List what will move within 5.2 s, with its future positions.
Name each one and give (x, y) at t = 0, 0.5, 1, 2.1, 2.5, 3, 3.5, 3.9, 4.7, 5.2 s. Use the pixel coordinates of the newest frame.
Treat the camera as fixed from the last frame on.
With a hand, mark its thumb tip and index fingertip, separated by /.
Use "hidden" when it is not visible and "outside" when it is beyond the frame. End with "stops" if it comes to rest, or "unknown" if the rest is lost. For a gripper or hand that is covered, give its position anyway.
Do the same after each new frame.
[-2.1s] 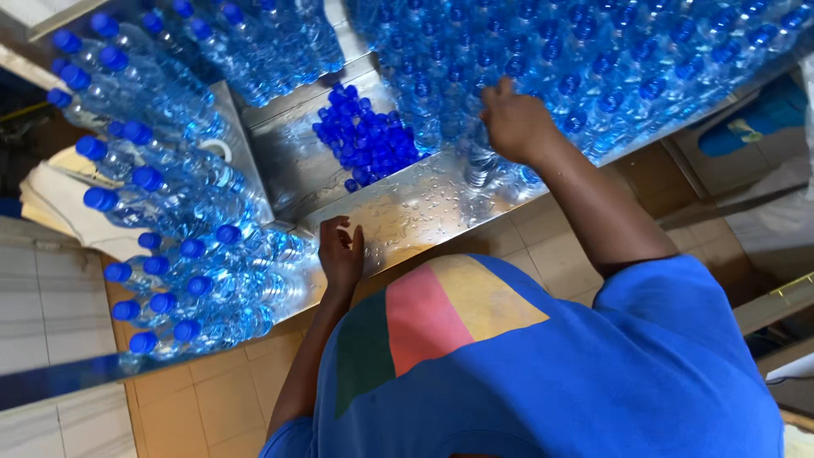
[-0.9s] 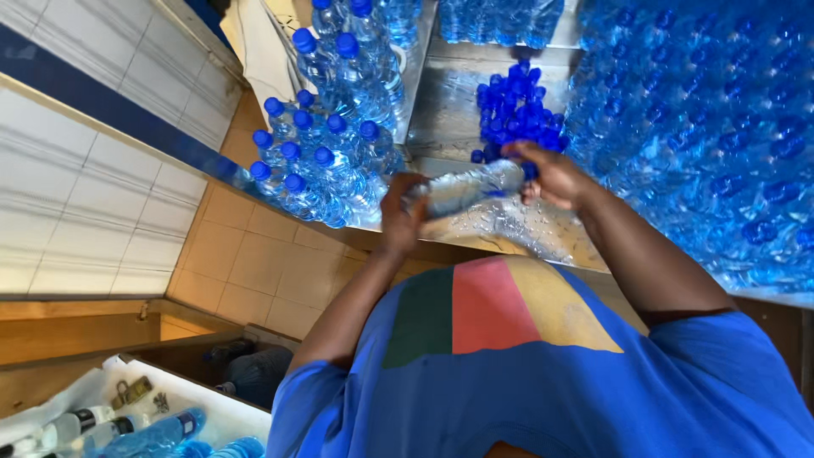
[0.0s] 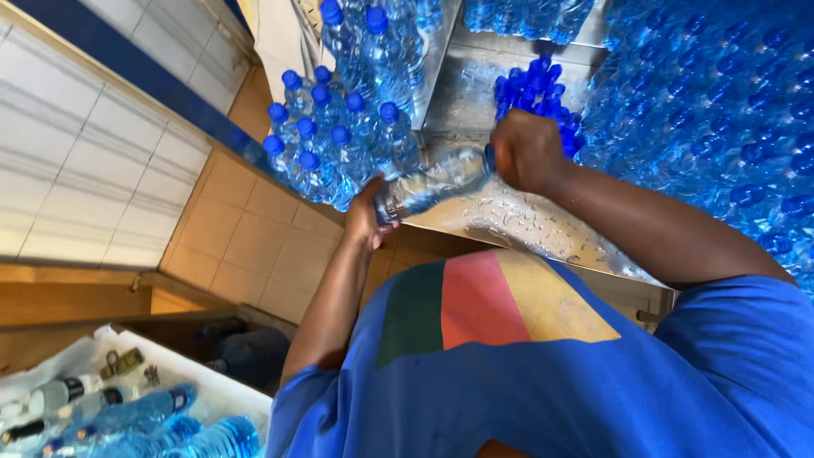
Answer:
small clear water bottle: (432, 184) (411, 162) (390, 173) (402, 165) stops
small clear water bottle: hidden hidden hidden (675, 178) (675, 186) (565, 167) (484, 172) (458, 177) (366, 209) (375, 190)
left hand: (381, 178)/(384, 173) (405, 205)/(372, 180) (411, 194)/(380, 189) (521, 187)/(494, 197) (515, 173)/(492, 188) (514, 139)/(505, 148) (438, 159)/(420, 166) (376, 167)/(375, 192) (390, 220)/(353, 210) (398, 220)/(371, 223)
right hand: (493, 154)/(498, 157) (450, 111)/(452, 109) (431, 109)/(444, 116) (705, 140)/(727, 127) (682, 167)/(695, 148) (632, 130)/(612, 141) (547, 133)/(535, 136) (551, 127)/(530, 138) (348, 203)/(357, 178) (414, 245)/(412, 219)

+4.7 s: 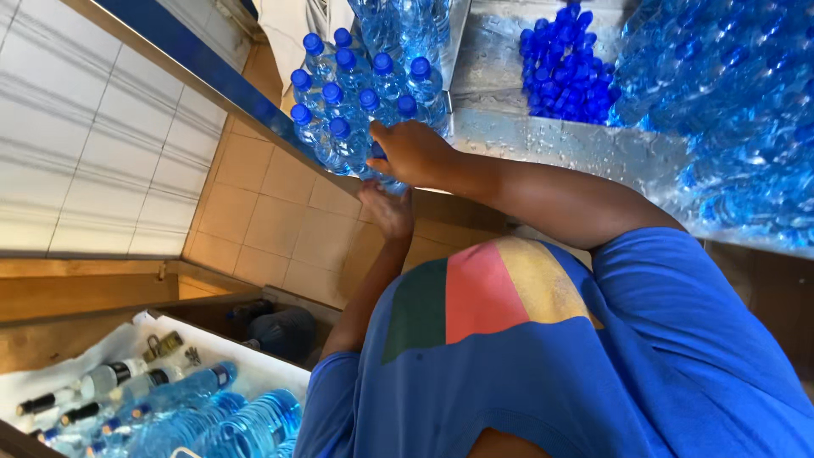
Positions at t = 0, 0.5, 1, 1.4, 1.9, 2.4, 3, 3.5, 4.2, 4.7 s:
small clear water bottle: (388, 172) (395, 153) stops
small clear water bottle: hidden hidden hidden hidden hidden hidden (657, 83) (663, 75) (612, 35) (581, 58)
left hand: (409, 186)/(373, 177) (418, 185)/(391, 189) (474, 173)/(470, 174) (505, 131)/(503, 134) (503, 116)/(497, 116) (574, 68)/(544, 55) (563, 75)/(552, 67) (568, 60)/(568, 56) (561, 11)/(580, 15) (531, 48)/(534, 70)
right hand: (371, 165)/(378, 139) (437, 206)/(433, 180) (582, 128)/(584, 111) (489, 77)/(483, 64) (538, 36)/(535, 43) outside (683, 31)/(676, 40) (685, 48)/(684, 36) (702, 5)/outside (661, 15)/outside

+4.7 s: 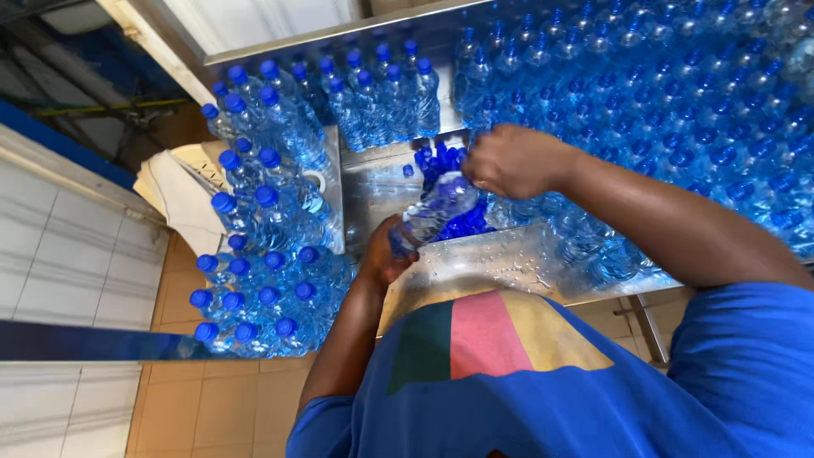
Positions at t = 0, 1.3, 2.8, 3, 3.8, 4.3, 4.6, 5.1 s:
small clear water bottle: (435, 212) (453, 219) (364, 162) stops
small clear water bottle: hidden hidden hidden (498, 168) (473, 230) (473, 237) stops
left hand: (397, 211)/(408, 223) (443, 267)/(456, 264) (383, 183)/(384, 180) (427, 191)/(417, 189) (497, 241)/(473, 212) (492, 258)/(474, 228) (491, 251)/(473, 228) (491, 260)/(473, 226)
right hand: (470, 185)/(480, 166) (456, 169)/(479, 180) (461, 146)/(465, 145) (492, 150)/(494, 143) (461, 195)/(460, 193) (442, 207)/(439, 211) stops

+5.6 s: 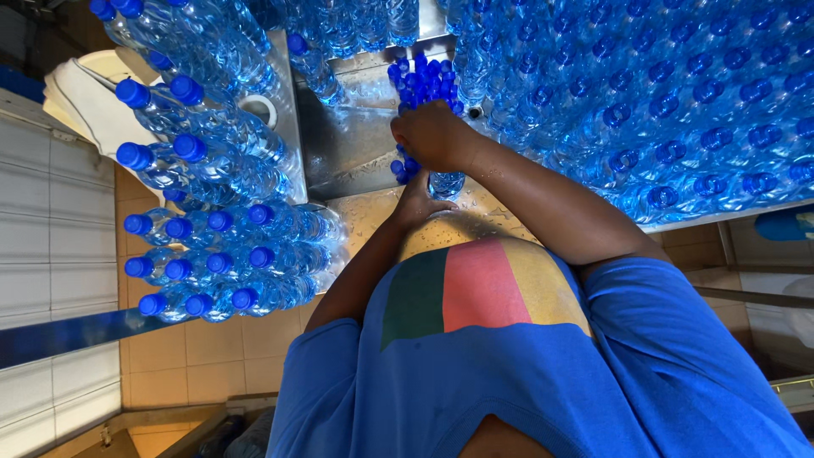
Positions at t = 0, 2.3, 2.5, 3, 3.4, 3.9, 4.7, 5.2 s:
small clear water bottle: (444, 176) outside outside (457, 45) (443, 121) (451, 123) (453, 172) (414, 132)
left hand: (459, 209)/(439, 160) outside outside (463, 84)/(438, 49) (386, 118)/(412, 94) (368, 110)/(391, 97) (404, 154)/(411, 164) (397, 170)/(379, 138)

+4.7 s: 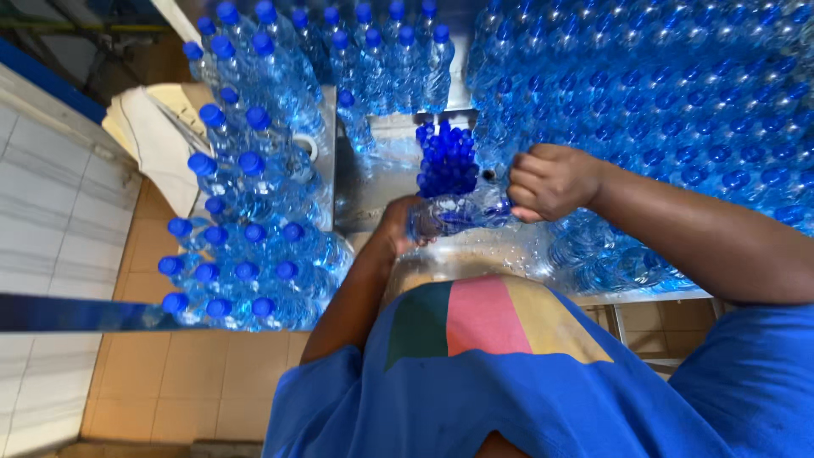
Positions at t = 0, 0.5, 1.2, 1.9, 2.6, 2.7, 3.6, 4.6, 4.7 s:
small clear water bottle: (464, 212) (427, 169) (356, 139) stops
small clear water bottle: hidden hidden hidden hidden (523, 188) (516, 184) (459, 193) (436, 181) (408, 173)
left hand: (419, 198)/(425, 209) (413, 210)/(401, 181) (371, 157)/(340, 152) (392, 177)/(355, 178) (436, 177)/(426, 175) (437, 183)/(434, 183) (406, 181)/(412, 194) (430, 226)/(408, 199) (404, 211)/(382, 193)
right hand: (506, 207)/(520, 185) (467, 144)/(483, 168) (407, 228)/(404, 231) (507, 130)/(503, 132) (536, 166)/(539, 154) (532, 174)/(536, 163) (503, 172)/(513, 171) (459, 135)/(471, 158) (418, 135)/(417, 143)

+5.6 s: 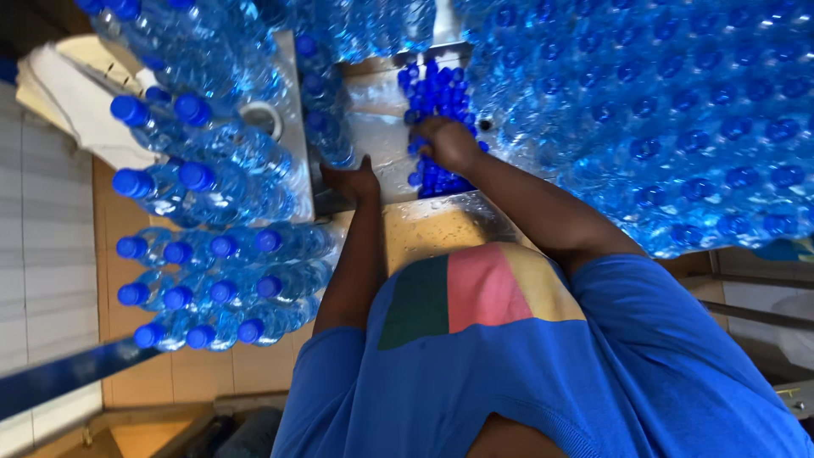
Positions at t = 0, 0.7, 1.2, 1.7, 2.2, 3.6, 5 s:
small clear water bottle: hidden (491, 82) (459, 101) (463, 99) (453, 111) (454, 125) (339, 160)
left hand: (368, 154)/(318, 161) (408, 146)/(394, 148) (402, 106)/(432, 108) (409, 107)/(454, 116) (421, 125)/(445, 129) (386, 132)/(398, 132) (380, 180)/(364, 170)
right hand: (421, 147)/(411, 130) (491, 43)/(493, 34) (529, 5)/(527, 41) outside/(522, 17) (478, 24)/(474, 31) (520, 78)/(526, 106) (387, 123)/(394, 125)

